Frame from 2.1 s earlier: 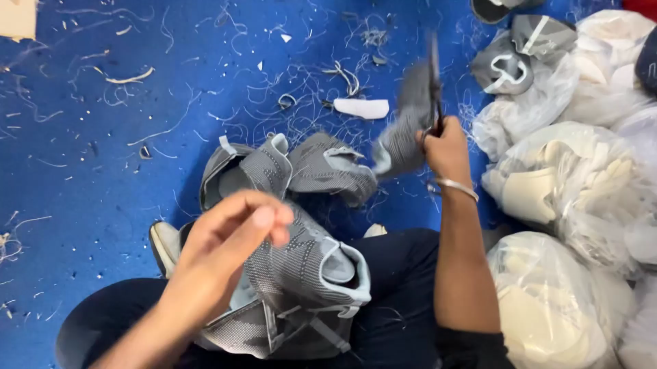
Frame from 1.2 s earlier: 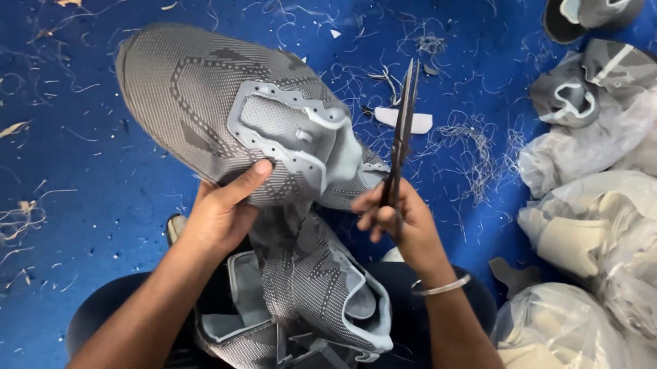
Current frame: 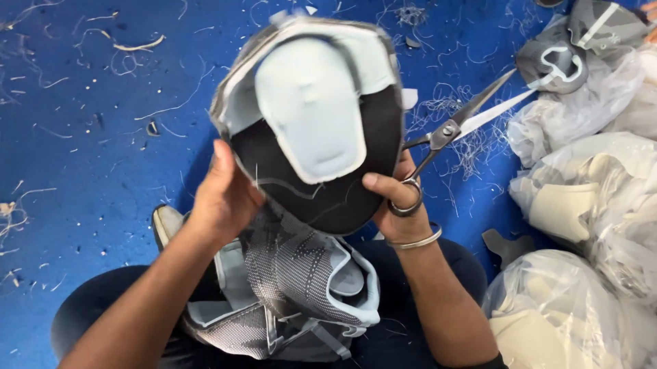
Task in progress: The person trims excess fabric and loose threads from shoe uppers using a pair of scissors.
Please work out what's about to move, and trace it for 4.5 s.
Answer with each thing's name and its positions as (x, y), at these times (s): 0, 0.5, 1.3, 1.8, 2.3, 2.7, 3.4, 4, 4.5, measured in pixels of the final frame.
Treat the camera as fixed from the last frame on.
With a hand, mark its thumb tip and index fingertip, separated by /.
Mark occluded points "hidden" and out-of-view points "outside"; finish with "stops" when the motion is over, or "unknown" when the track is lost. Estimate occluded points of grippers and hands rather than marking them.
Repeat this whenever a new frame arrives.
large metal scissors: (446, 133) (450, 114) (326, 138) (434, 128) outside (537, 115) (350, 242) (436, 128) (350, 161)
grey knit shoe upper: hidden hidden (327, 150) (559, 33) (532, 58) (408, 102) (285, 177) (295, 105) (216, 73)
grey knit shoe upper: hidden hidden (254, 163) (266, 135) (285, 91) (309, 36) stops
grey knit shoe upper: (313, 272) (313, 272) (313, 272) (305, 267) (296, 261) (289, 257) stops
grey knit shoe upper: (241, 318) (241, 318) (241, 318) (240, 293) (237, 252) (234, 194) stops
left hand: (214, 140)/(263, 133) (254, 154)/(266, 138) (263, 162)/(242, 127) unknown
right hand: (369, 180)/(369, 130) (378, 162)/(393, 144) (350, 170)/(359, 149) outside (559, 97)/(582, 64) (455, 132)/(464, 94) (329, 216)/(348, 208) (364, 161)/(380, 150) (327, 184)/(349, 184)

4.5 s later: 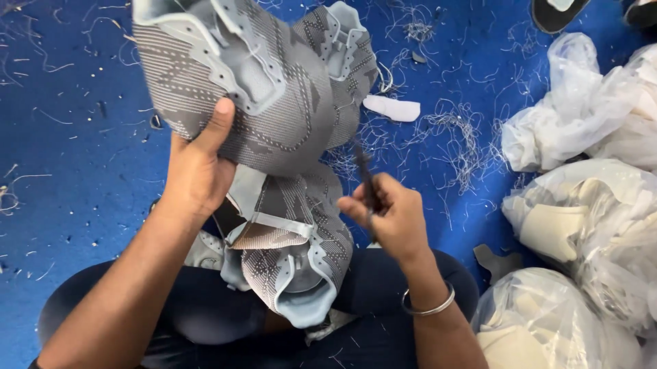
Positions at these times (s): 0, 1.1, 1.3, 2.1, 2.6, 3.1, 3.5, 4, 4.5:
large metal scissors: (365, 179) (331, 156) (324, 164) (314, 167) (316, 167) (324, 163) (419, 137) (338, 148) (326, 151)
grey knit shoe upper: (238, 84) (248, 97) (237, 92) (242, 102) (241, 102) (250, 103) (318, 130) (268, 124) (261, 120)
left hand: (230, 106)/(225, 81) (238, 116)/(236, 89) (223, 109)/(221, 84) (250, 126)/(233, 99) (248, 125)/(231, 95) (245, 123)/(240, 103) (281, 156)/(288, 130) (228, 112)/(239, 103) (222, 110)/(235, 100)
right hand: (341, 201)/(362, 201) (332, 185)/(356, 200) (311, 201)/(352, 205) (318, 193)/(347, 206) (310, 200)/(354, 205) (322, 193)/(360, 197) (355, 173)/(366, 149) (323, 200)/(356, 187) (333, 192)/(357, 190)

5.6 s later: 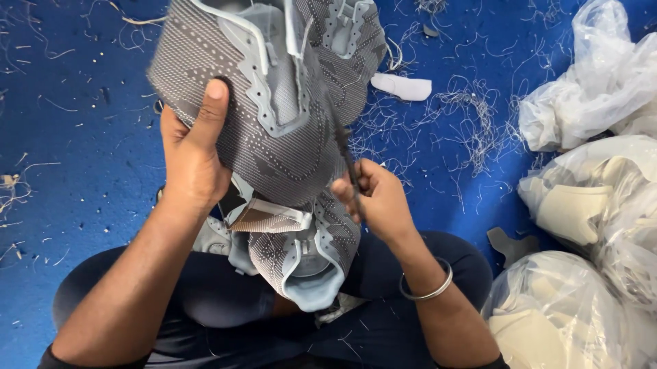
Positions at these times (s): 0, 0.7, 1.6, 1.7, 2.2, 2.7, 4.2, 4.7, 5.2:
large metal scissors: (343, 144) (425, 142) (380, 122) (364, 133) (353, 132) (336, 139) (324, 149) (340, 139) (342, 137)
grey knit shoe upper: (257, 92) (307, 120) (271, 132) (256, 122) (243, 105) (250, 102) (254, 103) (258, 108) (259, 108)
left hand: (212, 90)/(227, 74) (269, 137)/(282, 115) (249, 110)/(250, 91) (241, 103)/(238, 83) (232, 95)/(227, 78) (244, 103)/(238, 87) (248, 106)/(246, 88) (234, 100)/(232, 80) (235, 101)/(233, 81)
right hand: (336, 182)/(347, 189) (355, 170)/(388, 152) (352, 160)/(365, 165) (342, 170)/(371, 170) (339, 172)/(377, 181) (324, 176)/(363, 183) (329, 191)/(329, 203) (324, 186)/(367, 184) (326, 177)/(370, 179)

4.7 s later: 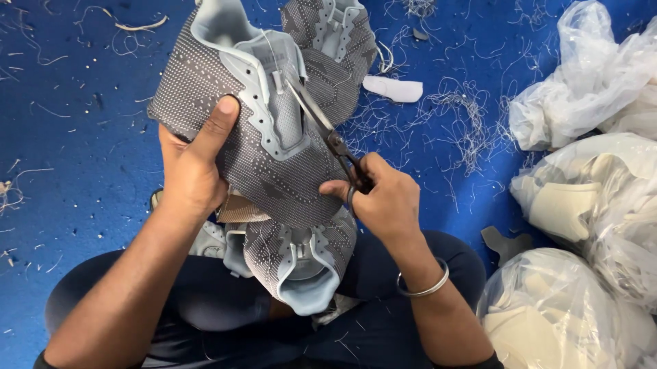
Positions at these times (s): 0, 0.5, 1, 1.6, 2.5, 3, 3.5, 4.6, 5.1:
large metal scissors: (335, 141) (336, 140) (336, 139) (334, 142) (338, 138) (339, 138) (360, 129) (384, 153) (369, 163)
grey knit shoe upper: (251, 113) (252, 113) (259, 113) (261, 119) (262, 118) (264, 122) (264, 122) (305, 144) (307, 150)
left hand: (227, 105)/(225, 86) (228, 106)/(226, 86) (236, 107)/(234, 89) (237, 105)/(236, 87) (235, 103)/(236, 85) (235, 105)/(235, 85) (236, 106)/(236, 88) (304, 162)/(301, 133) (307, 173)/(305, 142)
right hand: (320, 189)/(362, 186) (321, 180)/(365, 181) (327, 175)/(366, 182) (324, 188)/(356, 189) (325, 185)/(362, 184) (327, 183)/(369, 184) (340, 170)/(369, 176) (356, 162)/(374, 164) (358, 163)/(374, 158)

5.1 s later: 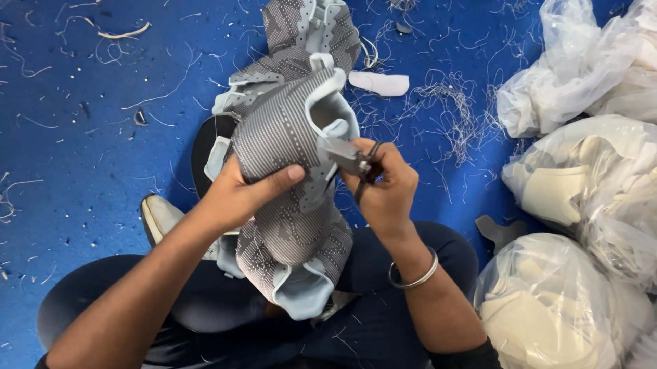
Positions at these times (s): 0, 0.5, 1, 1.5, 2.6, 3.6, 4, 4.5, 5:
large metal scissors: (354, 161) (444, 108) (442, 123) (410, 108) (322, 129) stops
grey knit shoe upper: (293, 152) (282, 145) (341, 101) (308, 128) (268, 100) (271, 98) (274, 99) (277, 101) (270, 102)
left hand: (293, 173)/(291, 144) (240, 123)/(262, 109) (327, 208)/(328, 156) (262, 130)/(277, 116) (230, 107)/(226, 94) (239, 110)/(238, 94) (241, 112)/(239, 96) (246, 115)/(245, 97) (239, 109)/(241, 93)
right hand: (344, 162)/(359, 156) (373, 143)/(388, 136) (367, 169)/(363, 147) (350, 159)/(342, 129) (336, 160)/(355, 164) (318, 166)/(354, 173) (317, 163)/(354, 171) (324, 157)/(353, 167) (322, 159)/(351, 167)

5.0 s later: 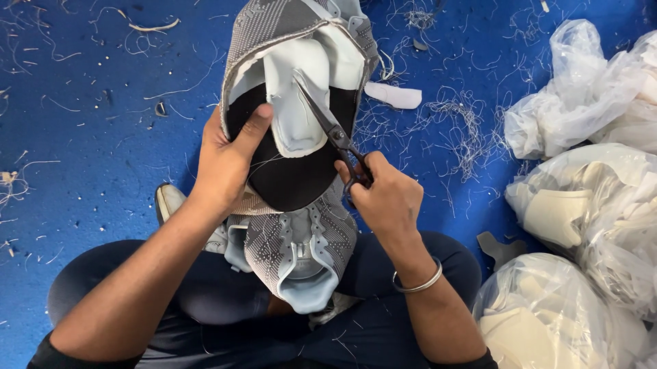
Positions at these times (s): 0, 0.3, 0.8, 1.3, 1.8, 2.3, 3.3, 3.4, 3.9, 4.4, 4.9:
large metal scissors: (337, 136) (337, 135) (337, 139) (346, 135) (324, 149) (318, 149) (319, 154) (322, 154) (399, 122) (468, 136) (465, 140)
grey knit shoe upper: (294, 106) (295, 107) (299, 109) (298, 107) (291, 108) (293, 107) (296, 107) (294, 103) (296, 110) (337, 117) (335, 116)
left hand: (264, 110)/(265, 95) (265, 109)/(267, 98) (265, 110)/(274, 103) (262, 106)/(275, 104) (258, 106)/(265, 100) (259, 107)/(269, 101) (261, 106)/(269, 100) (257, 103)/(264, 99) (258, 105)/(269, 101) (304, 146)/(264, 85) (301, 143)/(300, 140)
right hand: (337, 165)/(365, 175) (337, 165)/(365, 175) (331, 174)/(362, 185) (332, 174)/(369, 186) (318, 185)/(361, 189) (317, 183)/(354, 190) (316, 195)/(349, 196) (317, 192)/(350, 193) (357, 164)/(369, 162) (381, 149)/(409, 147) (378, 152)/(406, 148)

